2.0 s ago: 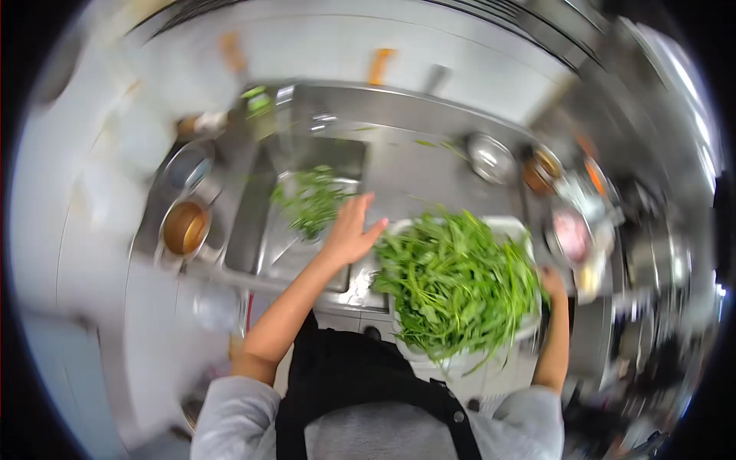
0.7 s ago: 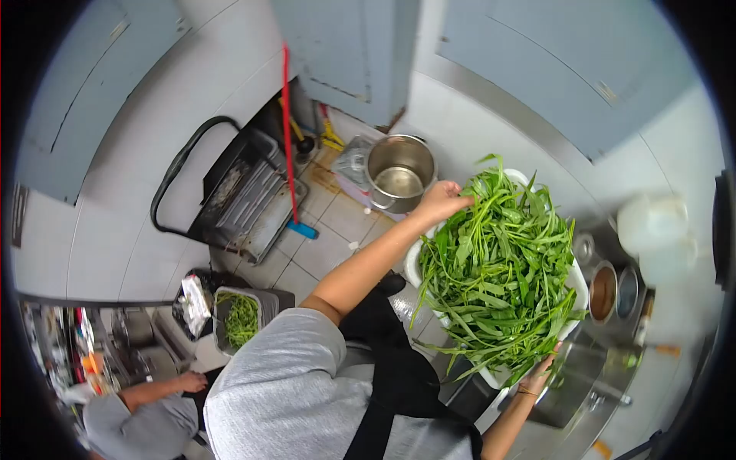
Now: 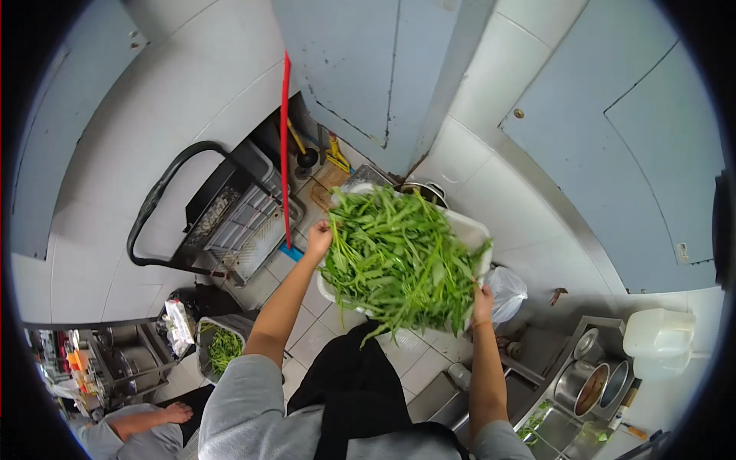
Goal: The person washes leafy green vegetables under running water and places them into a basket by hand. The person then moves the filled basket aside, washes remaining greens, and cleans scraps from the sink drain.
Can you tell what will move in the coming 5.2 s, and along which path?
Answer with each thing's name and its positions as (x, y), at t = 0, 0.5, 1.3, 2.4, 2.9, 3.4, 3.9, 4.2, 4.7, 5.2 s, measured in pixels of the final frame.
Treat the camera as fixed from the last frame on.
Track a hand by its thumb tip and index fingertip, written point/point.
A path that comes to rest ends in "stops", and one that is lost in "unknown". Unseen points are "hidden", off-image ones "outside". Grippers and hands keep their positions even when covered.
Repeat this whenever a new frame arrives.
white plastic basket of leafy greens: (403, 260) (402, 239) (396, 239) (343, 287) (370, 241) (385, 223) (401, 219) stops
empty steel pot with two handles: (422, 198) hidden hidden (442, 306) (430, 318) (421, 308) (423, 293) (432, 295) (438, 299) (438, 299)
left hand: (331, 228)/(330, 229) (335, 222)/(337, 221) (321, 235)/(322, 230) (302, 341)/(313, 334) (339, 274)/(342, 271) (334, 203)/(335, 206) (334, 202)/(332, 193) (315, 274)/(313, 270) (473, 347)/(470, 345) outside/(539, 459)
right hand: (474, 281)/(474, 288) (487, 235)/(477, 236) (458, 245)/(452, 242) (435, 337)/(432, 334) (424, 344)/(421, 343) (414, 331)/(410, 329) (414, 310)/(412, 310) (426, 324)/(424, 325) outside outside

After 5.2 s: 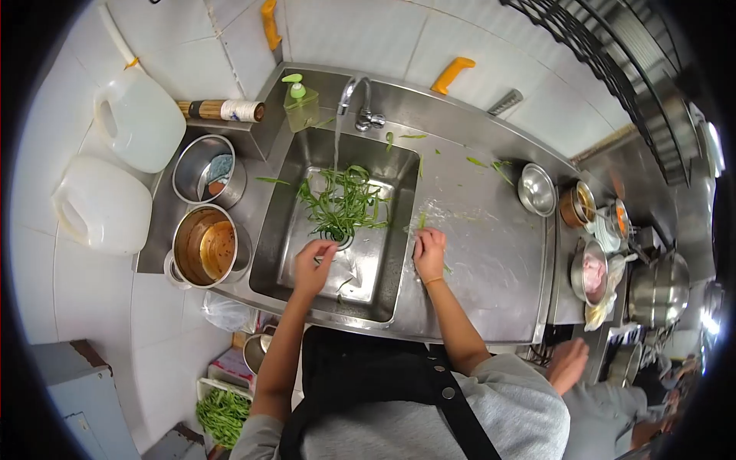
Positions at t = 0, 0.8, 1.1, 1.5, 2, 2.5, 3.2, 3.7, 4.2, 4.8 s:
bunch of leafy greens: (343, 201) (330, 212) (334, 199) (330, 180) (351, 154) (344, 156) (309, 187) (319, 240) (321, 211) (297, 184)
left hand: (333, 248)/(334, 246) (303, 207)/(310, 209) (275, 258)/(279, 257) (274, 266)/(278, 264) (298, 193)/(305, 190) (334, 149)/(335, 149) (295, 209)/(287, 202) (292, 256)/(284, 247) (308, 230)/(300, 225) (275, 221)/(274, 212)
right hand: (414, 241)/(422, 226) (313, 173)/(314, 189) (334, 220)/(340, 190) (325, 183)/(331, 175) (332, 150)/(339, 141) (343, 140)/(350, 136) (330, 129)/(324, 136) (333, 198)/(331, 193) (326, 176)/(325, 174) (333, 132)/(329, 133)

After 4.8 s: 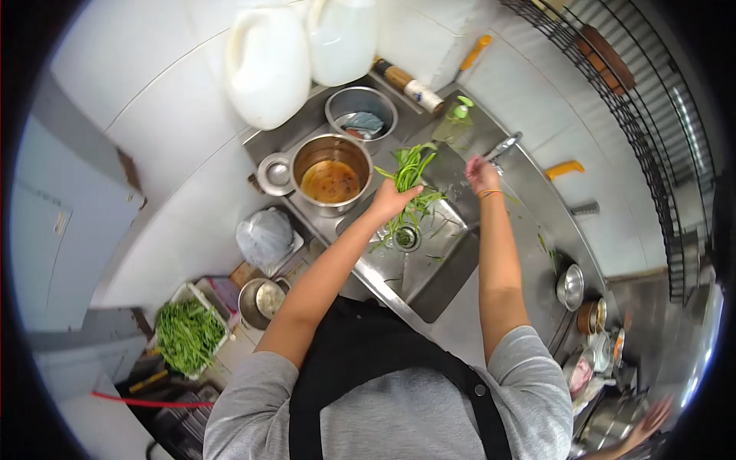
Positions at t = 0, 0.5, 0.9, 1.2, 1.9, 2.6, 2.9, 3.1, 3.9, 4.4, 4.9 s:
bunch of leafy greens: (411, 178) (257, 241) (158, 311) hidden hidden hidden hidden hidden hidden hidden hidden
left hand: (420, 190)/(418, 184) (268, 260)/(254, 233) (162, 318)/(155, 306) (167, 329)/(155, 309) (274, 291)/(276, 286) (458, 248)/(462, 246) (512, 209)/(517, 197) (513, 207)/(518, 190) (499, 236)/(503, 234) (452, 215)/(458, 220) (419, 163)/(414, 155)
right hand: (476, 159)/(474, 158) (416, 244)/(422, 241) (415, 262)/(419, 257) (404, 255)/(413, 248) (501, 298)/(527, 303) (521, 223)/(530, 219) (538, 271)/(553, 270) (528, 360)/(541, 366) (538, 284)/(539, 281) (471, 221)/(472, 213) (482, 184)/(485, 180)

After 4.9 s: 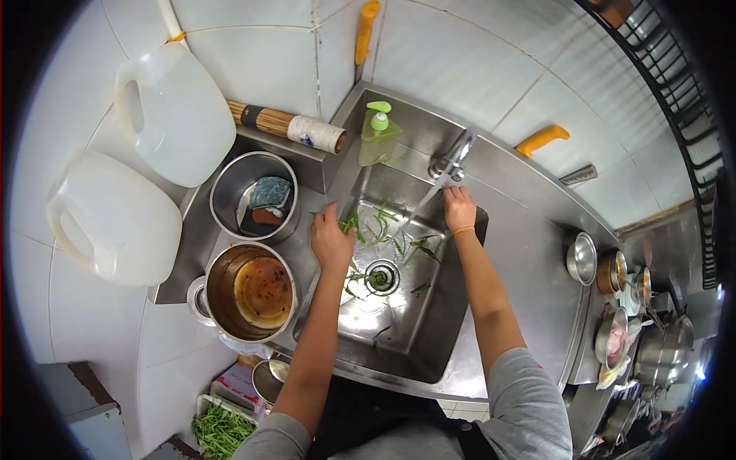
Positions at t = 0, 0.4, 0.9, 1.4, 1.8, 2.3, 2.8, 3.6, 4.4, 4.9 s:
handful of green vegetable scraps: (370, 236) (370, 236) (371, 277) (359, 275) (361, 279) (362, 265) (367, 270) (375, 279) (365, 263) (368, 255)
left hand: (350, 221)/(338, 215) (354, 229)/(352, 226) (351, 257)/(355, 274) (338, 243)/(342, 261) (343, 247)/(348, 265) (338, 246)/(369, 260) (358, 255)/(367, 262) (370, 264)/(369, 273) (356, 257)/(355, 261) (359, 263)/(354, 266)
right hand: (443, 198)/(444, 192) (397, 178)/(394, 174) (405, 250)/(406, 249) (342, 237)/(354, 217) (368, 294)/(366, 290) (358, 270)/(360, 256) (410, 278)/(418, 270) (374, 273)/(376, 265) (379, 266)/(378, 265) (365, 226)/(369, 217)

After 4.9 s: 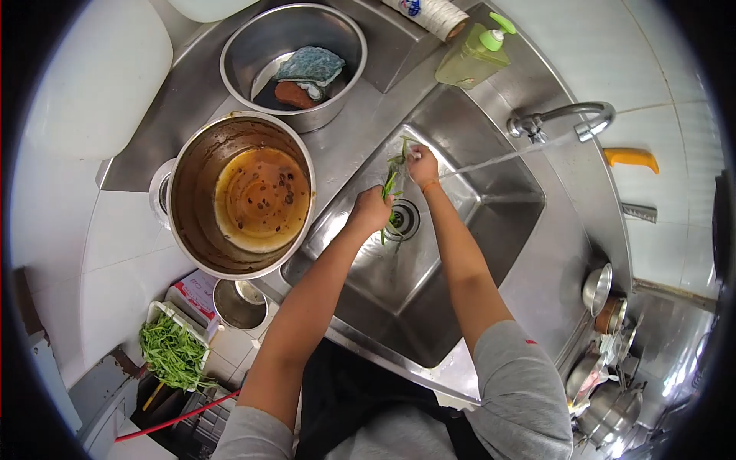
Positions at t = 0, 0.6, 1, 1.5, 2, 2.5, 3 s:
handful of green vegetable scraps: (391, 190) (386, 197) (382, 186) (378, 191) (375, 187) (375, 185) (378, 194)
left hand: (392, 196)/(383, 197) (389, 188)/(377, 185) (390, 185)/(378, 187) (390, 185)/(383, 184) (382, 178)/(372, 176) (382, 179)/(371, 179) (385, 181)/(370, 191)
right hand: (405, 154)/(412, 146) (403, 233)/(400, 228) (406, 206)/(409, 206) (410, 203)/(410, 195) (397, 214)/(396, 218) (398, 214)/(398, 215) (386, 196)/(387, 197)

